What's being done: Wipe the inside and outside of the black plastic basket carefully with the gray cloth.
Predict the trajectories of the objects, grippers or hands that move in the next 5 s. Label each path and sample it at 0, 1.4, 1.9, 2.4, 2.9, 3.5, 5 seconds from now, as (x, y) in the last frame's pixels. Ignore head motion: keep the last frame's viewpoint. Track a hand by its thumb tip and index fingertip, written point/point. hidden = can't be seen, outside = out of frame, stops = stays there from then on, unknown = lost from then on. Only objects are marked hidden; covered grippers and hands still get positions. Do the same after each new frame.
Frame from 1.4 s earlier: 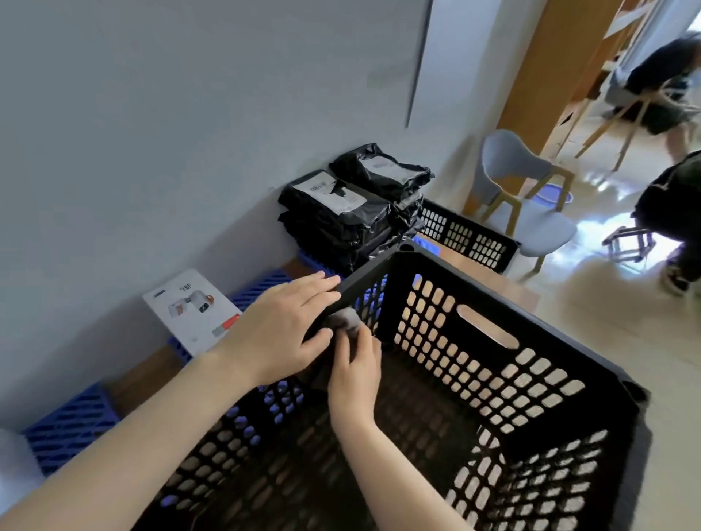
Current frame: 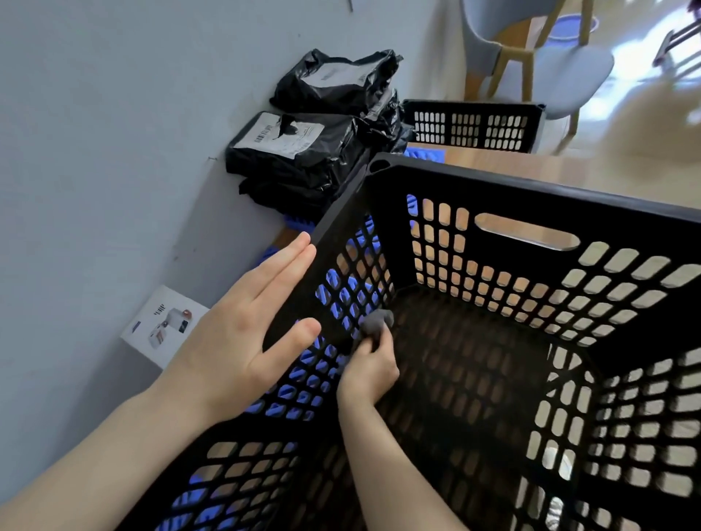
gray cloth: (375, 324) (381, 238) (370, 208) (397, 281) (379, 220) (412, 308) (439, 192)
left hand: (315, 318)/(317, 244) (327, 325)/(319, 242) (326, 323)/(319, 243) (324, 319)/(319, 240) (323, 320)/(318, 240) (326, 330)/(313, 235) (351, 319)/(323, 242)
right hand: (372, 338)/(382, 321) (374, 263)/(387, 234) (368, 233)/(379, 203) (396, 291)/(402, 276) (377, 244)/(389, 215) (406, 293)/(392, 289) (452, 218)/(439, 211)

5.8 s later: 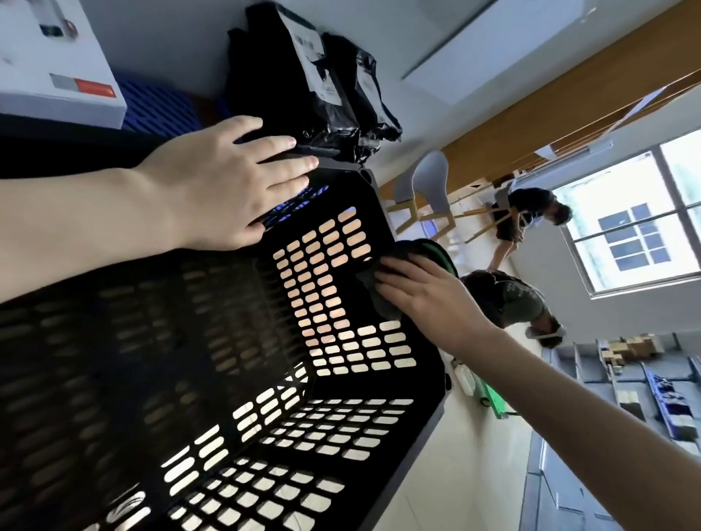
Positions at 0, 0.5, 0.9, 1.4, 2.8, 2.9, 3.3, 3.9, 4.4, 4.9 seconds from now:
gray cloth: (396, 272) (415, 310) (391, 275) (362, 315) (352, 226) (371, 224) (308, 257) (348, 283) (302, 298) (378, 327)
left hand: (275, 225)/(316, 170) (279, 227)/(320, 174) (275, 226)/(315, 174) (276, 224)/(314, 174) (268, 219)/(301, 174) (263, 219)/(297, 174) (273, 217)/(308, 176) (276, 219)/(314, 177) (274, 219)/(312, 182) (274, 223)/(314, 187)
right hand: (398, 299)/(384, 286) (415, 338)/(405, 333) (385, 298)/(377, 296) (366, 355)/(364, 356) (337, 260)/(334, 255) (359, 255)/(356, 256) (299, 289)/(295, 280) (348, 331)/(343, 321) (297, 324)/(291, 318) (374, 359)/(362, 353)

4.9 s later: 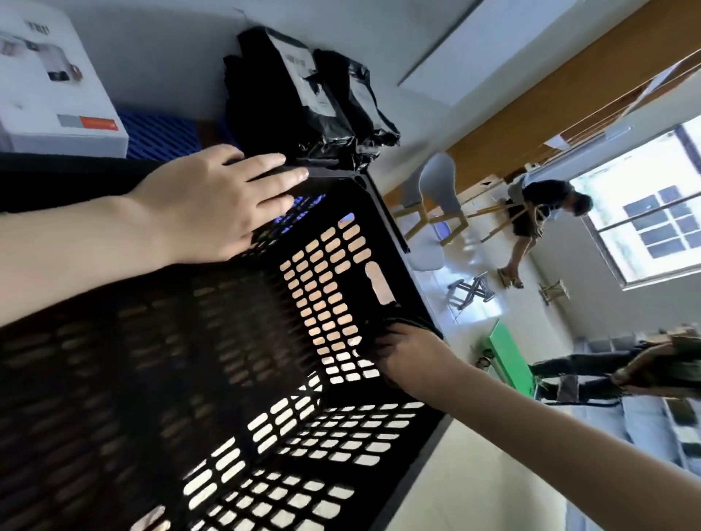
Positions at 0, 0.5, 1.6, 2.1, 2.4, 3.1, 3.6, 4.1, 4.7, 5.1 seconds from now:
gray cloth: (383, 328) (336, 348) (382, 331) (414, 330) (437, 347) (351, 285) (258, 298) (160, 440) outside outside
left hand: (266, 231)/(304, 193) (262, 228)/(299, 194) (245, 250)/(268, 208) (243, 289)/(286, 225) (267, 390)/(292, 304) (228, 486)/(191, 377) outside/(89, 460) unknown
right hand: (381, 361)/(370, 356) (334, 375)/(329, 368) (391, 345)/(369, 328) (432, 330)/(422, 298) (449, 336)/(446, 316) (361, 263)/(335, 253) (253, 274)/(212, 286) (149, 415)/(83, 471) outside outside

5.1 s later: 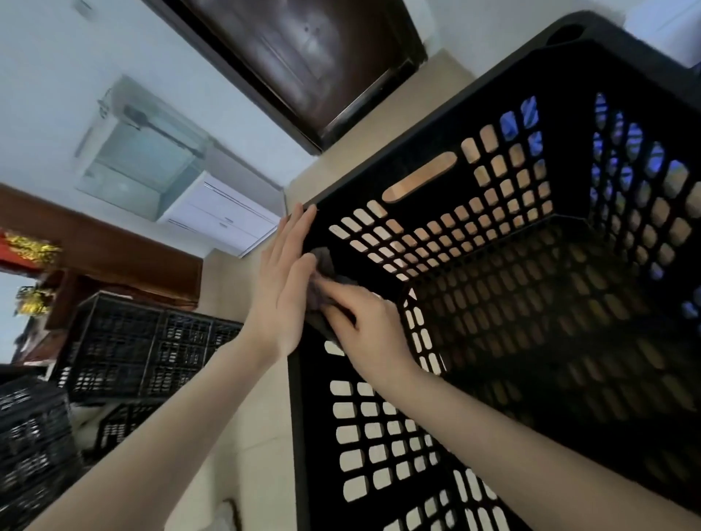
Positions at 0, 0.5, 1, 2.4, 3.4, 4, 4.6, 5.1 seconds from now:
gray cloth: (320, 287) (326, 263) (340, 314) (378, 317) (392, 307) (337, 359) (373, 358) (409, 369)
left hand: (302, 254)/(313, 208) (309, 254)/(315, 212) (316, 249)/(318, 209) (337, 252)/(334, 211) (345, 255)/(340, 217) (339, 249)/(337, 216) (338, 247)/(336, 213) (337, 247)/(335, 210)
right hand: (329, 303)/(312, 274) (330, 284)/(317, 254) (354, 335)/(341, 303) (386, 328)/(385, 297) (403, 317)/(395, 309) (362, 385)/(339, 361) (381, 377)/(368, 356) (412, 384)/(406, 370)

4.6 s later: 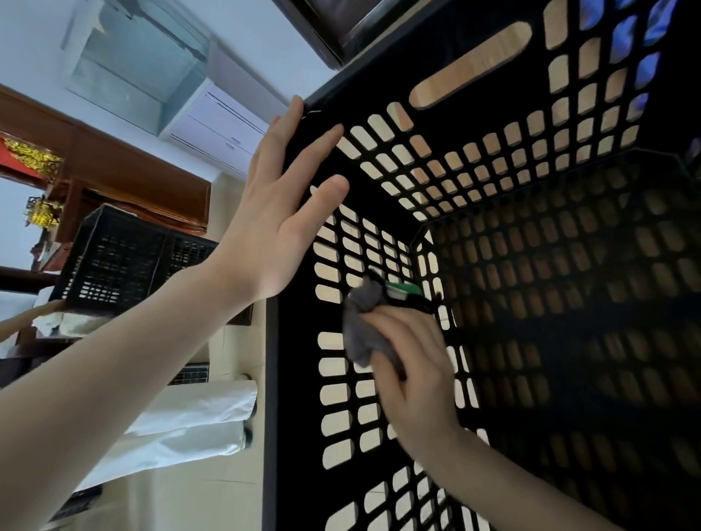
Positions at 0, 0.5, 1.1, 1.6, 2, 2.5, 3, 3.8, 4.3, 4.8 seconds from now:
gray cloth: (370, 315) (412, 328) (343, 235) (325, 322) (363, 503) (386, 370) (333, 417) (324, 521) (433, 457) (388, 469)
left hand: (337, 174)/(339, 126) (335, 172)/(338, 122) (331, 168)/(334, 116) (327, 163)/(319, 111) (304, 313)/(299, 231) (285, 349)/(300, 269) (287, 357)/(305, 273) (298, 351)/(309, 269) stops
right hand: (378, 339)/(365, 313) (413, 345)/(408, 328) (348, 245)/(344, 217) (334, 313)/(318, 298) (367, 502)/(348, 472) (393, 399)/(382, 364) (346, 429)/(323, 430) outside/(314, 511) (437, 462)/(420, 444) (398, 492)/(379, 453)

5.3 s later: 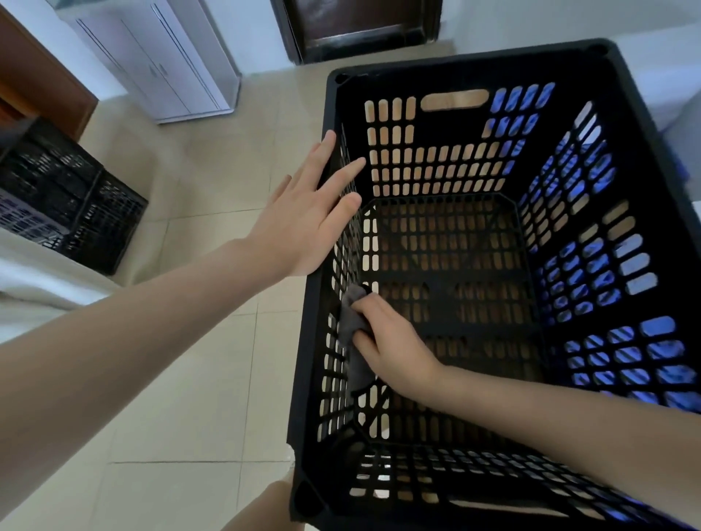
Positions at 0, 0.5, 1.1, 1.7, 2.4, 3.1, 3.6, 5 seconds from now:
gray cloth: (356, 332) (346, 377) (358, 378) (340, 398) (334, 428) (344, 412) (351, 401) (340, 360)
left hand: (354, 191)/(360, 156) (370, 289)/(371, 223) (355, 268)/(362, 218) (356, 268)/(362, 219) (356, 270)/(362, 221) (354, 265)/(361, 219) (356, 266)/(361, 221) (347, 264)/(329, 190)
right hand: (355, 329)/(346, 320) (359, 381)/(344, 356) (364, 375)/(352, 365) (357, 421)/(338, 408) (353, 435)/(335, 420) (365, 435)/(345, 431) (366, 429)/(350, 430) (338, 343)/(323, 322)

